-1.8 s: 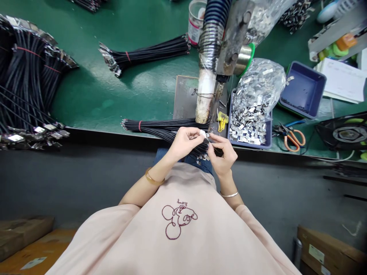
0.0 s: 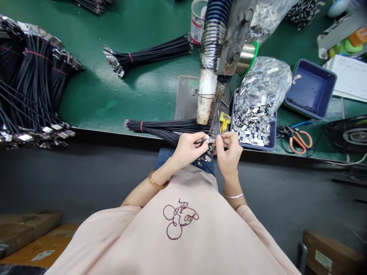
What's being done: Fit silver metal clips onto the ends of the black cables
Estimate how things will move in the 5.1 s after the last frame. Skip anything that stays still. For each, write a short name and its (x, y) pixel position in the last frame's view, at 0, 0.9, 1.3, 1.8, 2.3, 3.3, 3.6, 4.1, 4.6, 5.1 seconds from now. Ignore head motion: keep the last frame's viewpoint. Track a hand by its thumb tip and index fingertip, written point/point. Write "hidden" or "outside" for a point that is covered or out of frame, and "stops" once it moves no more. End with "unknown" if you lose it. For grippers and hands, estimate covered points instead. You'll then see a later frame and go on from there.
silver metal clip: (212, 141) (210, 138) (209, 142) (209, 135) (210, 134) (204, 139) hidden hidden hidden hidden
silver metal clip: hidden hidden hidden hidden hidden hidden (255, 136) (255, 131) (211, 139) (210, 138)
left hand: (207, 143)/(207, 146) (204, 140)/(202, 147) (206, 143)/(204, 149) (207, 138)/(204, 142) (208, 136)/(206, 139) (204, 141)/(203, 142) (201, 133)/(202, 135) (205, 140)/(206, 139) (207, 140)/(203, 149) (208, 143)/(206, 148)
right hand: (217, 137)/(218, 140) (213, 144)/(211, 143) (213, 142)/(213, 144) (212, 140)/(211, 141) (213, 139)/(212, 141) (266, 136)/(266, 134) (249, 134)/(248, 137) (255, 128)/(255, 132) (215, 140)/(214, 143) (211, 142)/(209, 144)

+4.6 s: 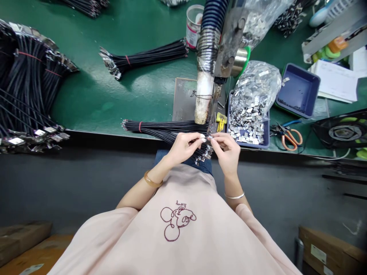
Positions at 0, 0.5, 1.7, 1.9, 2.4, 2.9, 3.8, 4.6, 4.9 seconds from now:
left hand: (205, 139)/(202, 148) (206, 142)/(205, 147) (204, 138)/(202, 143) stops

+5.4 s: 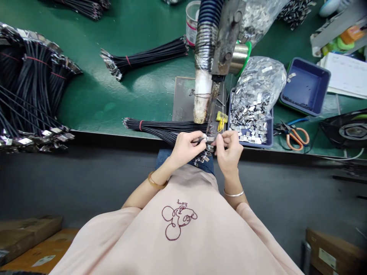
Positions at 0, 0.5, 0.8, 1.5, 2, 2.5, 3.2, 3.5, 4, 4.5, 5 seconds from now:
silver metal clip: (210, 140) (210, 140) (209, 137) (209, 135) (208, 135) (208, 132) (206, 143) hidden hidden hidden hidden
silver metal clip: hidden hidden hidden hidden hidden hidden hidden hidden hidden (238, 137) (206, 137)
left hand: (203, 142)/(205, 144) (205, 141)/(204, 146) (205, 139)/(202, 145) (205, 138)/(204, 142) (205, 136)/(202, 142) (205, 134)/(202, 139) (204, 142)/(203, 147) (196, 136)/(198, 136) (195, 128)/(196, 131) (203, 139)/(202, 141) (205, 140)/(205, 142)
right hand: (217, 136)/(218, 139) (216, 140)/(216, 139) (214, 142)/(213, 142) (211, 137)/(211, 140) (211, 138)/(209, 140) (211, 138)/(210, 141) (257, 148)/(256, 148) (257, 133)/(260, 134) (252, 133)/(249, 134) (236, 136)/(239, 141) (208, 140)/(207, 141)

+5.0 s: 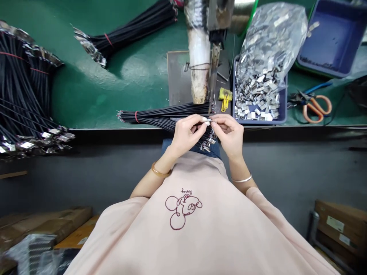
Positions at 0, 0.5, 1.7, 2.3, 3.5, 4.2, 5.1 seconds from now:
silver metal clip: (209, 120) (211, 120) (214, 120) (210, 118) (212, 116) (212, 117) (211, 113)
right hand: (212, 123)/(211, 124) (213, 126)/(211, 129) (220, 124)/(220, 125) (213, 129)/(212, 131) (216, 122)/(215, 125) (215, 122)/(214, 126) (214, 120)/(211, 121)

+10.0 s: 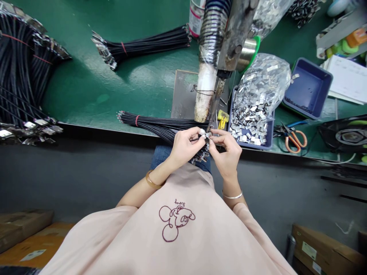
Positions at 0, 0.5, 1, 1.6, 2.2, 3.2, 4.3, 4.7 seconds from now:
left hand: (203, 138)/(202, 140) (204, 136)/(202, 139) (203, 137)/(202, 139) (202, 139)/(202, 141) (203, 137)/(203, 138) (201, 144)/(199, 148) (204, 136)/(201, 142) (206, 135)/(202, 139)

